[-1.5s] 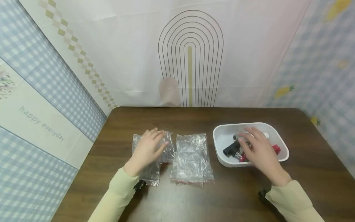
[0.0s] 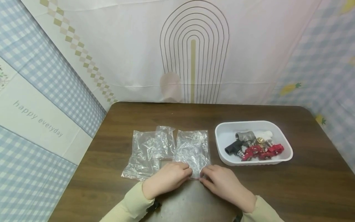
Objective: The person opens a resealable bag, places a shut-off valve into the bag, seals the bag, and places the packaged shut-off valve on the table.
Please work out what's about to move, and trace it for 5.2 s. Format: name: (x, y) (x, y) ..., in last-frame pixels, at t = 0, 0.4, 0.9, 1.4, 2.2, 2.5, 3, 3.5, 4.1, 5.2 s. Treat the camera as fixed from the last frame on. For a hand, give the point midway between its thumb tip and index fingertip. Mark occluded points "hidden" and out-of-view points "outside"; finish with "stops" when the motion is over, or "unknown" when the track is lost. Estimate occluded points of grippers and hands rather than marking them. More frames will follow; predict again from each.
clear resealable plastic bag: (190, 155) (190, 153) (193, 150) (195, 143) (192, 129) (194, 136) (194, 133) (199, 145) (199, 147) (197, 149)
left hand: (190, 176) (189, 173) (188, 153) (193, 143) (197, 147) (199, 150) (198, 149) (207, 155) (202, 149) (204, 151)
right hand: (202, 179) (203, 174) (202, 151) (202, 136) (207, 137) (205, 139) (212, 135) (206, 139) (204, 139) (200, 142)

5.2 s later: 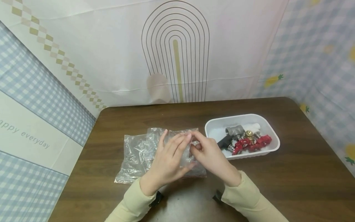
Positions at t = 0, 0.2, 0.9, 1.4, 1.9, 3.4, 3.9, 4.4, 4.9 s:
clear resealable plastic bag: (187, 148) (188, 148) (177, 144) (145, 136) (147, 138) (153, 140) (160, 141) (168, 146) (172, 149)
white shut-off valve with red handwheel: (259, 134) (259, 134) (259, 134) (259, 134) (258, 134) (264, 126) (251, 126) (221, 132) (208, 140)
left hand: (194, 150) (194, 149) (179, 138) (147, 127) (148, 130) (155, 133) (164, 135) (175, 140) (182, 143)
right hand: (190, 142) (190, 141) (207, 125) (258, 119) (260, 137) (272, 135) (261, 137) (235, 142) (227, 149)

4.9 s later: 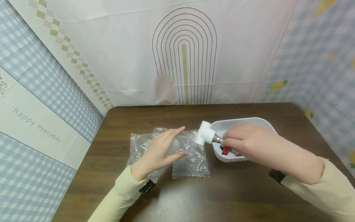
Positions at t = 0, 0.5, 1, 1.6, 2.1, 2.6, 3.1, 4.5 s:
clear resealable plastic bag: (177, 146) (180, 148) (180, 153) (183, 155) (182, 155) (184, 156) (187, 156) (188, 153)
white shut-off valve with red handwheel: (214, 138) (207, 132) (193, 122) (193, 125) (190, 125) (195, 126) (200, 132) (199, 142)
left hand: (187, 141) (191, 142) (199, 142) (197, 139) (198, 140) (199, 140) (202, 144) (203, 142)
right hand: (232, 147) (218, 144) (201, 137) (198, 142) (196, 143) (199, 146) (218, 127) (203, 137)

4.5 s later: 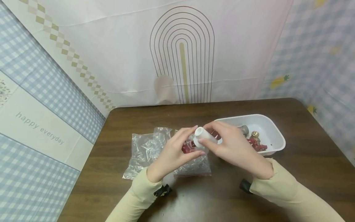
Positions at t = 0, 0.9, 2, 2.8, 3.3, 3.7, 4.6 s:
clear resealable plastic bag: (187, 152) (195, 151) (193, 152) (194, 144) (199, 153) (200, 157) (205, 158)
white shut-off valve with red handwheel: (198, 141) hidden (190, 154) (194, 146) (202, 155) (201, 158) (205, 160)
left hand: (202, 141) (210, 138) (204, 135) (183, 129) (185, 146) (186, 151) (193, 150)
right hand: (202, 136) (201, 140) (194, 142) (208, 141) (213, 146) (214, 149) (207, 149)

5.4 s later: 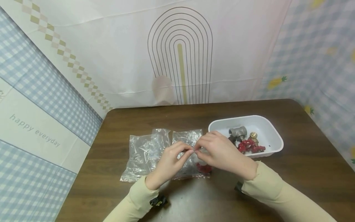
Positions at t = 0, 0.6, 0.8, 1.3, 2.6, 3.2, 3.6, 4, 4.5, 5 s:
right hand: (196, 152) (197, 153) (196, 153) (196, 155) (207, 153) (204, 155) (205, 155) (213, 154) (221, 155) (224, 155)

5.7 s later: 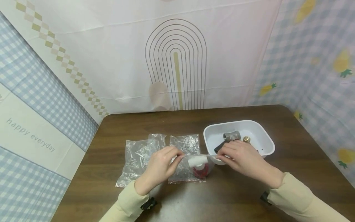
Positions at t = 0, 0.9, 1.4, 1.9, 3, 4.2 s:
clear resealable plastic bag: (200, 166) (218, 176) (215, 170) (215, 172) (190, 167) (195, 143)
white shut-off valve with red handwheel: (200, 166) (218, 178) (215, 174) (216, 175) (192, 172) (195, 146)
left hand: (185, 157) (201, 163) (198, 156) (198, 157) (176, 155) (188, 130)
right hand: (218, 157) (236, 165) (230, 160) (228, 161) (197, 176) (195, 158)

